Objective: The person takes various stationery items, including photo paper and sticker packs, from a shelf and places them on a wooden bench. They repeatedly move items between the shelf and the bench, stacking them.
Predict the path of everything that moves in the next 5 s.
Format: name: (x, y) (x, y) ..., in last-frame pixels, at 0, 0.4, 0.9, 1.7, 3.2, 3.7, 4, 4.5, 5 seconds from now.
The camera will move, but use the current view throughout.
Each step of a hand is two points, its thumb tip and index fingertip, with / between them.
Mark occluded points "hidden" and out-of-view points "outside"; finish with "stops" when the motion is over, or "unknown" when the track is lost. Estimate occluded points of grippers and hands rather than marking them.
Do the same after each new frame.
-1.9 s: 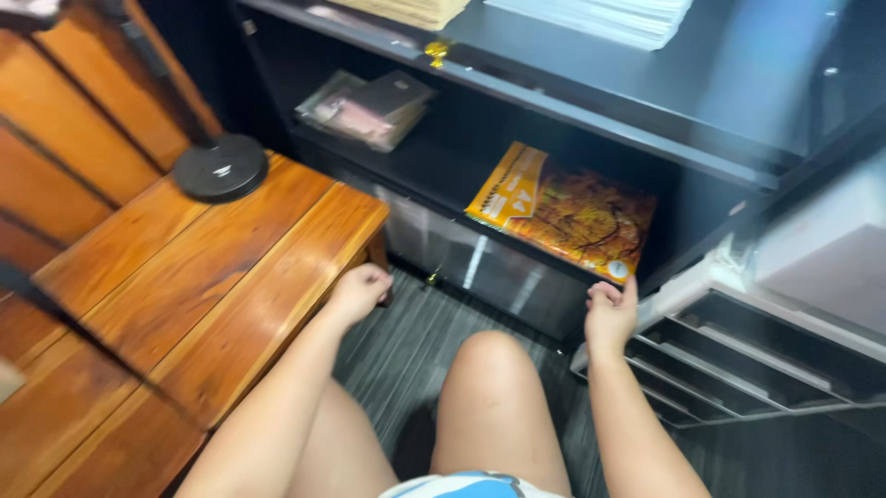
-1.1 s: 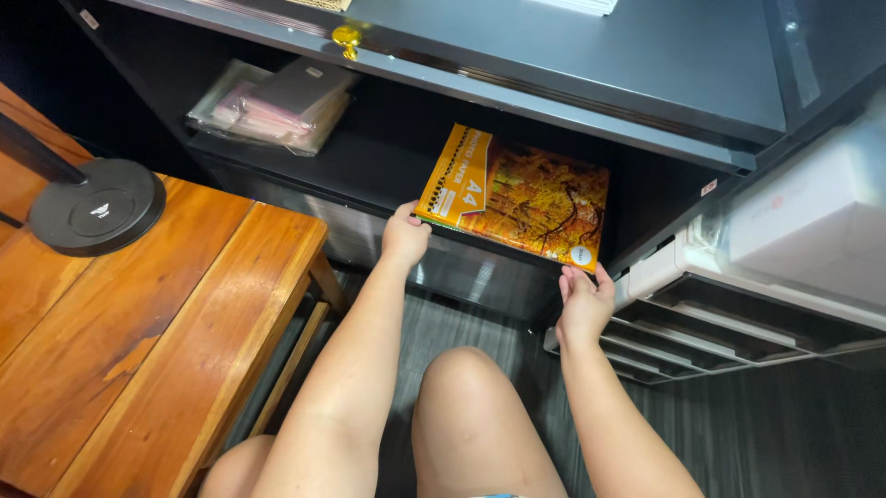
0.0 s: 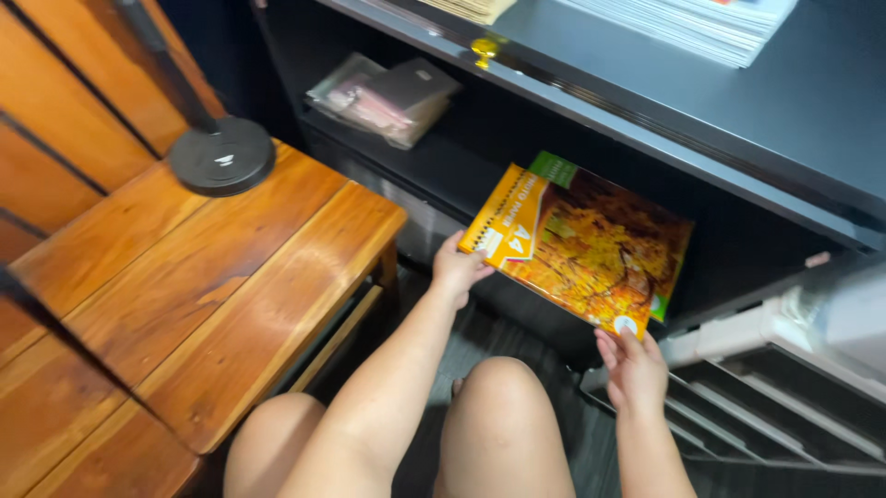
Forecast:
orange A4 photo paper pack: (565, 249) (520, 260) (283, 316) outside outside outside outside (37, 471) (37, 471)
left hand: (485, 252)/(463, 232) (439, 270)/(426, 245) (176, 405)/(138, 382) outside outside outside outside outside (414, 290)/(415, 283)
right hand: (623, 326)/(624, 320) (589, 330)/(592, 312) (422, 332)/(423, 309) outside/(142, 473) outside/(161, 468) outside/(143, 478) outside/(144, 477) (294, 400)/(292, 364) (605, 326)/(632, 321)

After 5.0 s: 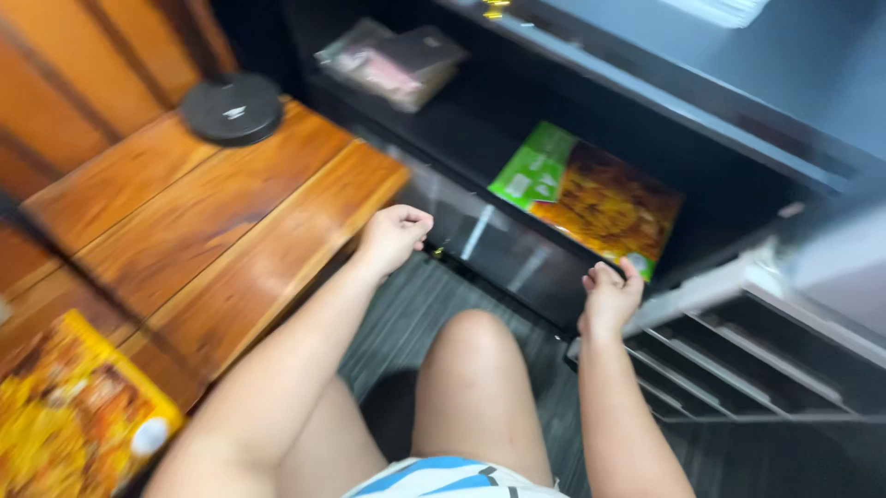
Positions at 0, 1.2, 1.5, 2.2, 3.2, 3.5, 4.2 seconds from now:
green A4 photo paper pack: (588, 201) (571, 217) (572, 214) (569, 216) (32, 374) outside outside
left hand: (430, 224)/(430, 219) (470, 215)/(463, 210) (482, 212)/(471, 198) (484, 208)/(476, 194) outside outside outside
right hand: (599, 264)/(624, 261) (629, 304)/(635, 305) (626, 299)/(631, 294) (615, 294)/(628, 283) (293, 322)/(286, 299) (178, 385)/(174, 352) (189, 398)/(184, 378)

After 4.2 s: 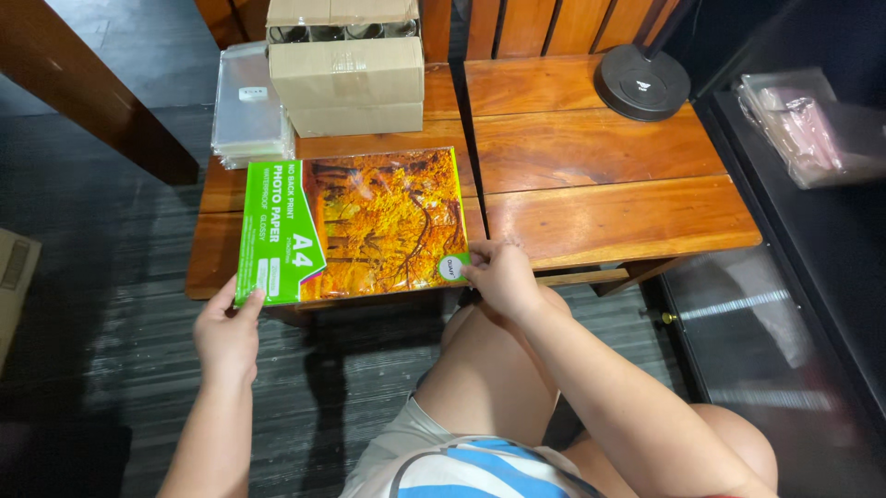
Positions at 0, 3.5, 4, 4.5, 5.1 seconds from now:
green A4 photo paper pack: (353, 225) (344, 218) (351, 224) (404, 240) (404, 240)
right hand: (463, 270)/(467, 255) (462, 285)/(459, 274) (462, 296)/(461, 268) (690, 270)/(688, 262) (822, 212)/(831, 211)

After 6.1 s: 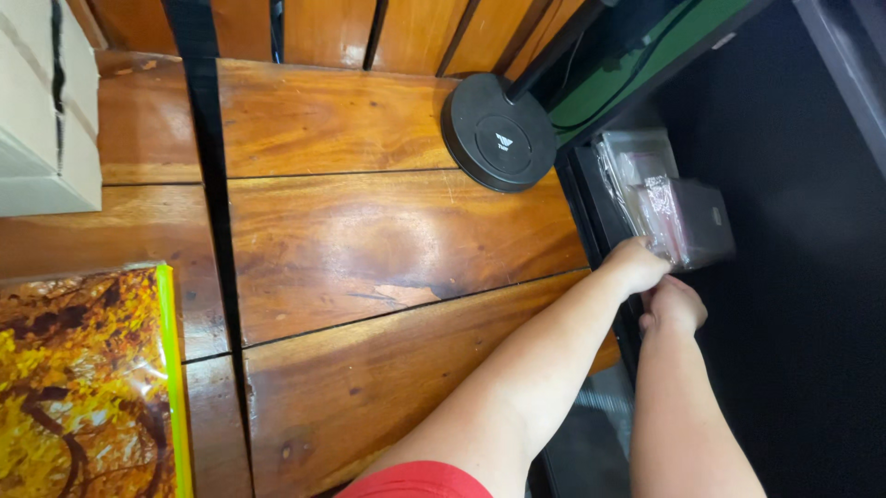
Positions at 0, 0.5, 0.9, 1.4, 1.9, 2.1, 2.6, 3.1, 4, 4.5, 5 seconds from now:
bundle of clear plastic sleeves: (662, 202) (661, 205) (661, 223) (693, 318) (725, 401) (742, 433) (761, 457) (784, 467) (834, 494) outside outside
left hand: (670, 266)/(655, 243) (663, 261)/(652, 242) (665, 281)/(651, 261) (685, 391)/(661, 348) (676, 467)/(663, 407) (675, 483)/(655, 419) (664, 495)/(658, 428) (645, 424)/(657, 413) (670, 459)/(678, 413) (702, 470)/(707, 437) outside
right hand: (657, 274)/(657, 274) (650, 279)/(658, 278) (653, 304)/(659, 300) (656, 384)/(662, 380) (656, 454)/(665, 451) (663, 475)/(670, 473) (664, 486)/(672, 486) (705, 490)/(717, 489) (687, 474)/(699, 469) (699, 473)/(708, 467) outside

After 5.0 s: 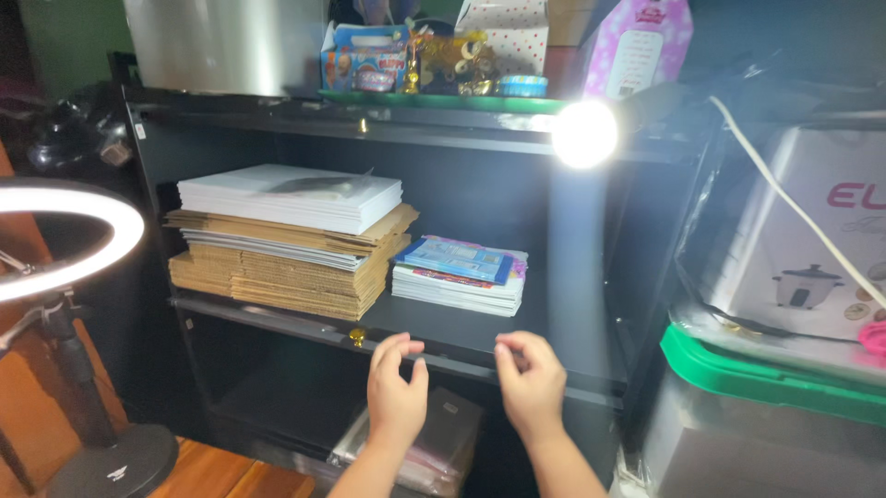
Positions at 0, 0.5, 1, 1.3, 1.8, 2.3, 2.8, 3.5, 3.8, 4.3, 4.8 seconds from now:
stack of colorful printed sheets: (460, 284) (469, 280) (467, 278) (465, 278) (472, 288) (476, 312) (474, 316) (479, 322) stops
blue paper pack: (455, 259) (466, 256) (465, 255) (462, 256) (466, 267) (469, 289) (466, 293) (466, 296) (470, 294) (473, 294) (475, 313)
small orange and purple sticker pack: hidden (461, 273) (463, 273) (460, 273) (466, 286) (468, 312) stops
left hand: (416, 364)/(420, 352) (434, 294)/(403, 263) (424, 292)/(398, 264) (424, 291)/(397, 266) (437, 297)/(404, 284) (435, 334)/(397, 307) (429, 349)/(392, 311) (399, 311)/(376, 282) (407, 289)/(401, 282) (412, 297)/(407, 286) (408, 322)/(392, 316)
right hand: (501, 350)/(498, 343) (498, 317)/(528, 276) (493, 316)/(524, 278) (490, 315)/(526, 281) (510, 312)/(535, 293) (527, 342)/(553, 326) (527, 351)/(554, 331) (548, 319)/(555, 310) (531, 312)/(542, 305) (538, 314)/(541, 312) (546, 339)/(562, 338)

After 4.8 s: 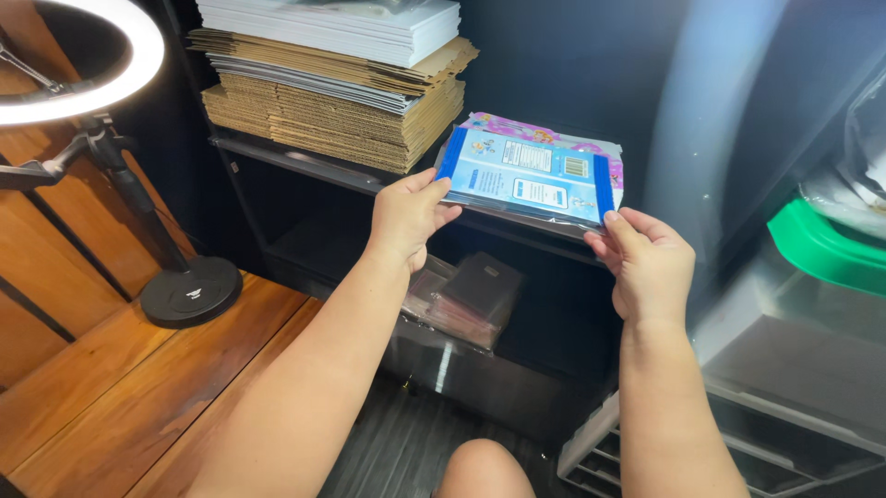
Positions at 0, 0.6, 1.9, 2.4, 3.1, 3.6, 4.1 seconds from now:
blue paper pack: (527, 174) (472, 189) outside outside outside outside hidden
left hand: (448, 179)/(430, 172) (378, 231)/(359, 197) outside outside outside (85, 414)/(73, 407) (417, 204)/(418, 200)
right hand: (609, 212)/(627, 213) (571, 244)/(579, 234) outside outside outside (287, 330)/(284, 321) (599, 190)/(602, 175)

